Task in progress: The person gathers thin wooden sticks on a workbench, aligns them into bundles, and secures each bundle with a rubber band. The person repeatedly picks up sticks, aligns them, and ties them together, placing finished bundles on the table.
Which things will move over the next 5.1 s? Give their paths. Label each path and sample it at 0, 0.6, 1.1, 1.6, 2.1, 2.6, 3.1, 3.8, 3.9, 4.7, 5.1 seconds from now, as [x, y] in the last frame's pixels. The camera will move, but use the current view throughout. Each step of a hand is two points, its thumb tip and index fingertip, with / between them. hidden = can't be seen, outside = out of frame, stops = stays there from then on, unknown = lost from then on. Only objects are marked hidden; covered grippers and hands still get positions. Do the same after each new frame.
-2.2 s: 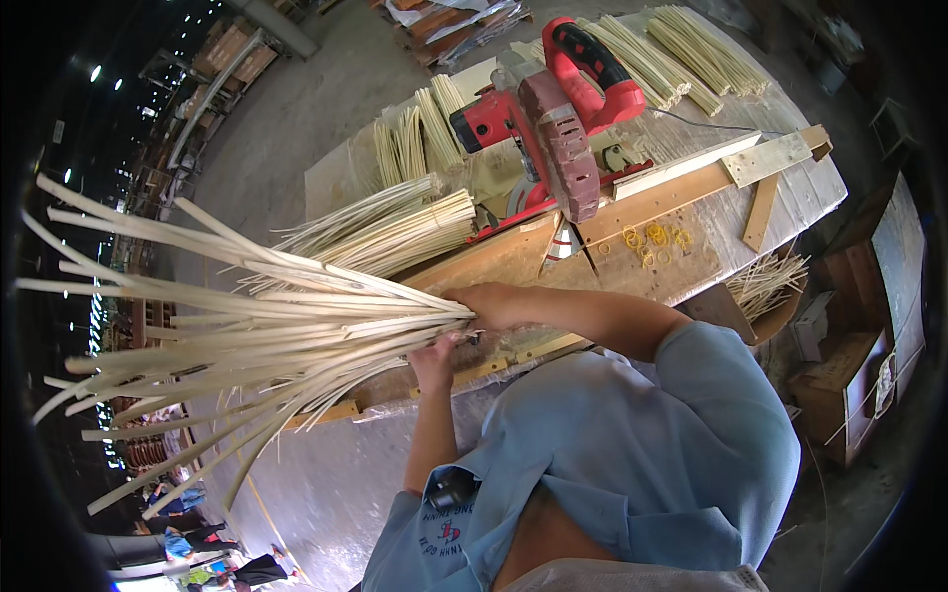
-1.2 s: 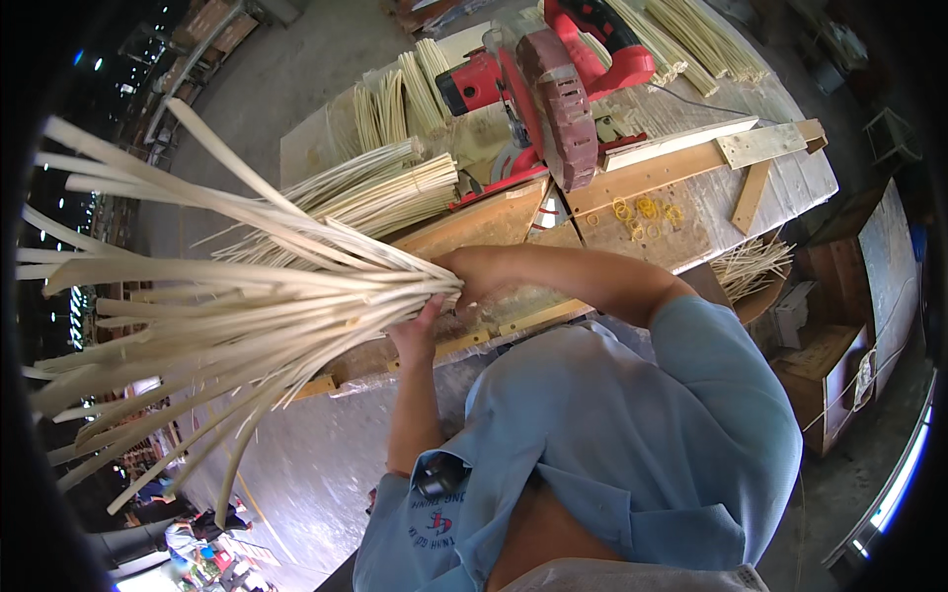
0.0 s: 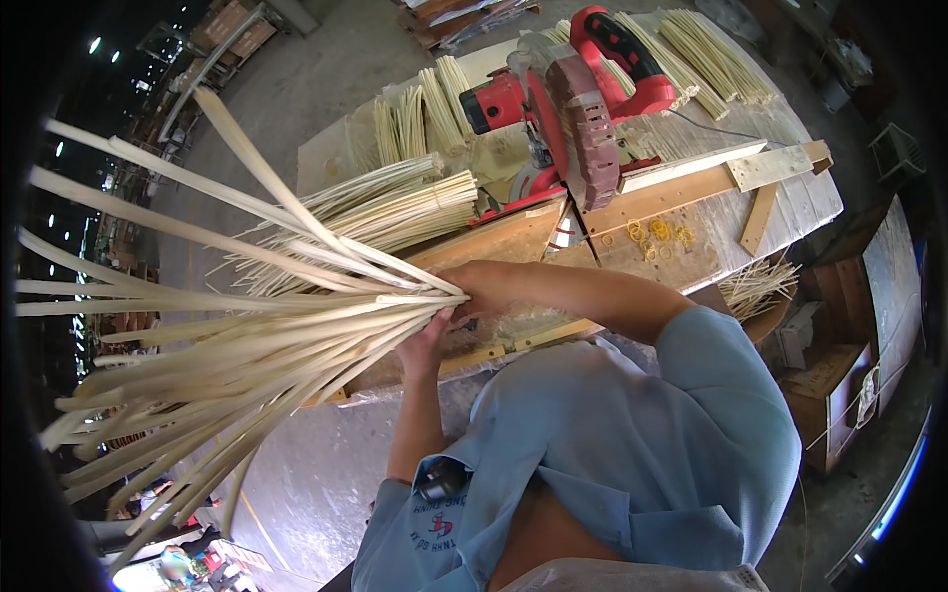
bundle of long pale sticks: [326, 311] [327, 305] [388, 292] [440, 302] [498, 281] [598, 271] [636, 280] [649, 280] [649, 281] [657, 275] [660, 270]
left hand: [445, 309]/[420, 282] [442, 301]/[424, 282] [420, 290]/[436, 276] [477, 301]/[490, 286] [565, 307]/[588, 278] [716, 322]/[707, 309] [706, 285]/[698, 232] [705, 282]/[701, 250] stops
right hand: [453, 323]/[425, 295] [453, 326]/[426, 298] [487, 336]/[466, 319] [543, 351]/[509, 318] [623, 345]/[602, 295] [716, 267]/[704, 243] [706, 274]/[701, 262] [730, 277]/[714, 250] [729, 278]/[714, 250] [780, 203]/[753, 202] [745, 208]/[722, 218]

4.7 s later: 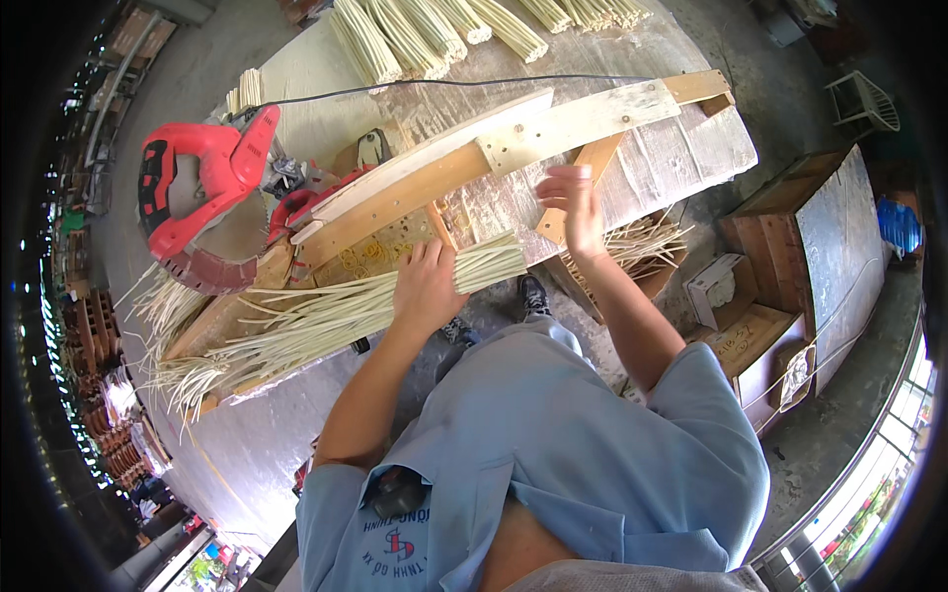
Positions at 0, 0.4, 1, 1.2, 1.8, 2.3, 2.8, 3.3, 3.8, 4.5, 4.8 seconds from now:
left hand: [469, 285]/[452, 259] [463, 286]/[449, 257] [468, 284]/[452, 254] [469, 284]/[453, 247] [476, 285]/[453, 252] [469, 286]/[458, 245] [480, 285]/[463, 241] [479, 284]/[465, 243] [477, 282]/[459, 241] [479, 269]/[475, 242] [477, 279]/[467, 242]
right hand: [567, 181]/[537, 177] [508, 193]/[493, 203] [513, 235]/[506, 230] [507, 230]/[505, 223] [490, 239]/[511, 233] [419, 226]/[422, 226] [397, 230]/[398, 228] [436, 206]/[436, 204] [409, 227]/[408, 224] [376, 255]/[378, 252] [367, 240]/[374, 233]

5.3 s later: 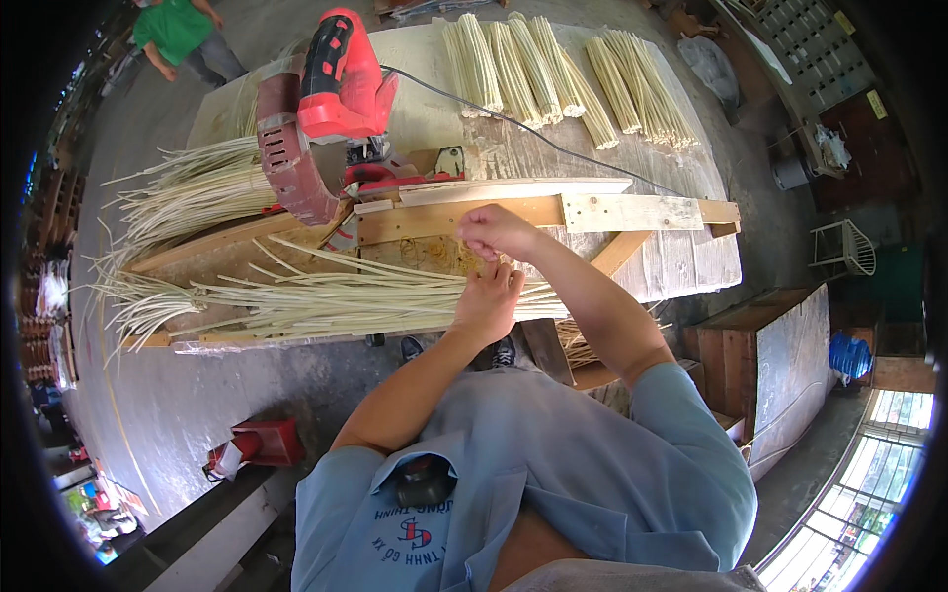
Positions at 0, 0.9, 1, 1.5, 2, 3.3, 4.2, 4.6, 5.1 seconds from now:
right hand: [458, 240]/[462, 243] [518, 244]/[526, 254] [517, 244]/[524, 255] [514, 245]/[522, 255] [566, 227]/[581, 234] [479, 242]/[470, 224] [588, 255]/[592, 264] [583, 265]/[578, 275] [574, 275]/[571, 277]

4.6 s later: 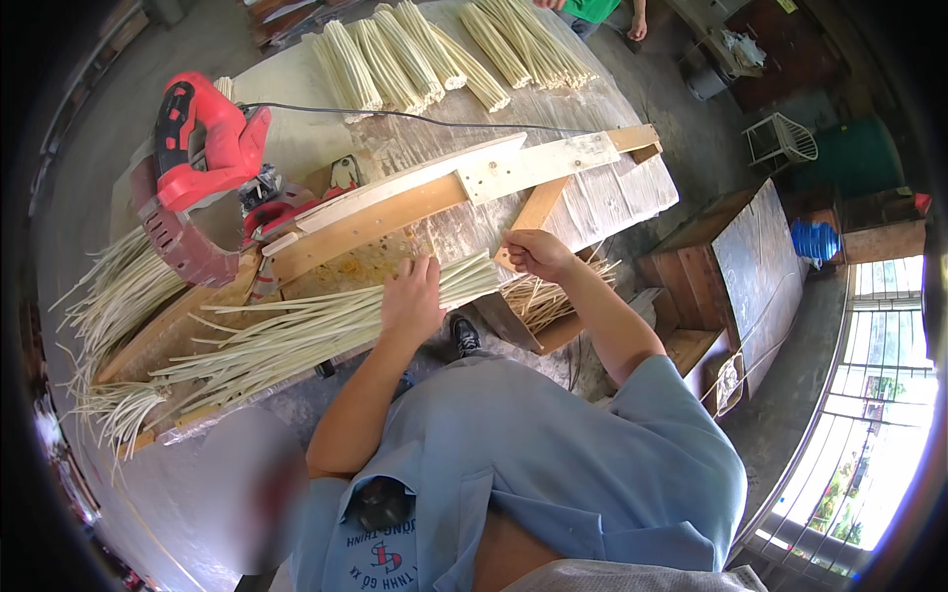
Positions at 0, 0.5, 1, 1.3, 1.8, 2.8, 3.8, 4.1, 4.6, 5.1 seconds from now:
yellow rubber band: hidden hidden hidden hidden hidden [372, 261] [448, 227] [450, 239] stops
left hand: [449, 304]/[429, 266] [448, 305]/[427, 266] [450, 303]/[429, 267] [450, 303]/[428, 266] [442, 304]/[431, 267] [444, 301]/[433, 262] [447, 308]/[435, 266] [444, 304]/[439, 251] stops
right hand: [501, 232]/[500, 245] [495, 246]/[493, 248] [493, 224]/[490, 223] [508, 213]/[504, 215] [504, 260]/[498, 251] [370, 255]/[371, 252] [447, 233]/[447, 222] [454, 240]/[454, 231] [448, 240]/[450, 235] [445, 240]/[445, 235]

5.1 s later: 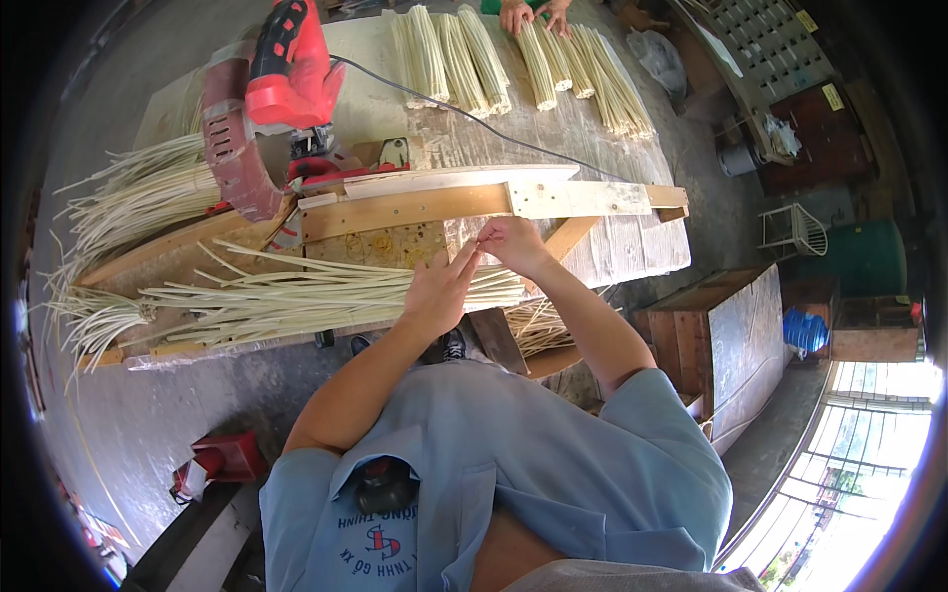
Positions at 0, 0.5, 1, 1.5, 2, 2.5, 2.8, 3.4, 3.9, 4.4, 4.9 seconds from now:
yellow rubber band: [478, 244] [484, 246] [503, 235] [501, 236] [496, 238] [519, 233] [521, 300] [500, 260] [494, 309] [500, 322] [506, 305]
left hand: [459, 302]/[476, 251] [461, 305]/[474, 252] [462, 306]/[472, 253] [462, 305]/[471, 252] [461, 308]/[471, 253] [462, 308]/[470, 253] [459, 303]/[470, 257] [458, 306]/[465, 266] [469, 308]/[460, 266] [453, 305]/[460, 262] [462, 303]/[469, 261]
right hand: [480, 245]/[480, 240] [486, 244]/[487, 239] [516, 227]/[511, 223] [506, 238]/[501, 233] [492, 239]/[492, 231] [510, 226]/[505, 220] [523, 276]/[507, 276] [488, 261]/[487, 257] [489, 281]/[463, 287] [505, 311]/[487, 332] [496, 317]/[487, 303]

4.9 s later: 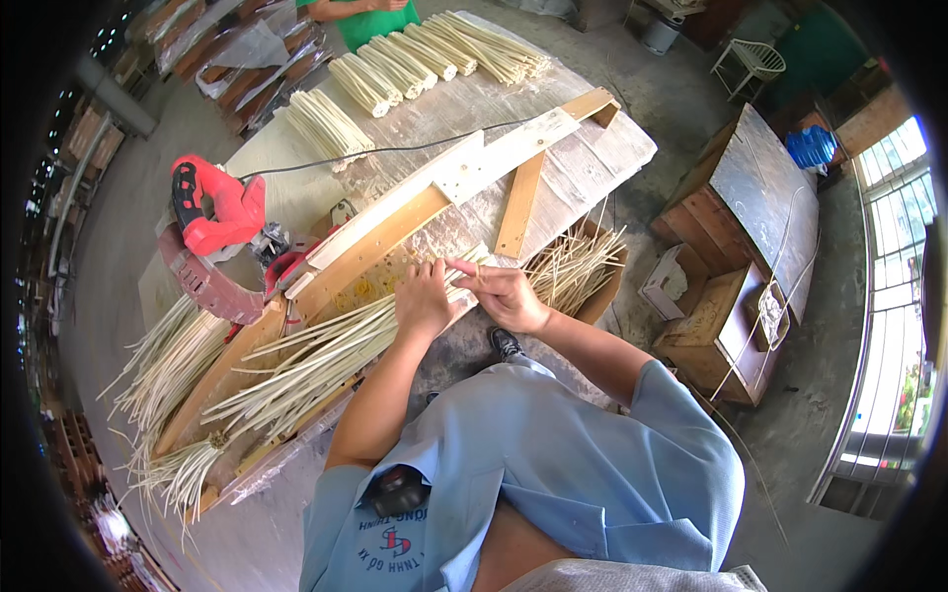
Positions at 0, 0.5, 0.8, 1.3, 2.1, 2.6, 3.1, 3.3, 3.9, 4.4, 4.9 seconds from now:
yellow rubber band: [478, 278] [513, 278] [513, 276] [489, 248] [503, 307] [505, 308] [480, 237] [466, 229] [505, 309] [505, 324] [460, 271]
right hand: [478, 293]/[459, 286] [501, 260]/[515, 256] [509, 242]/[498, 260] [462, 244]/[464, 261] [492, 312]/[500, 319] [499, 286]/[489, 316] [477, 203]/[452, 249] [459, 198]/[441, 242] [502, 271]/[483, 315] [505, 324]/[495, 340] [449, 290]/[437, 268]

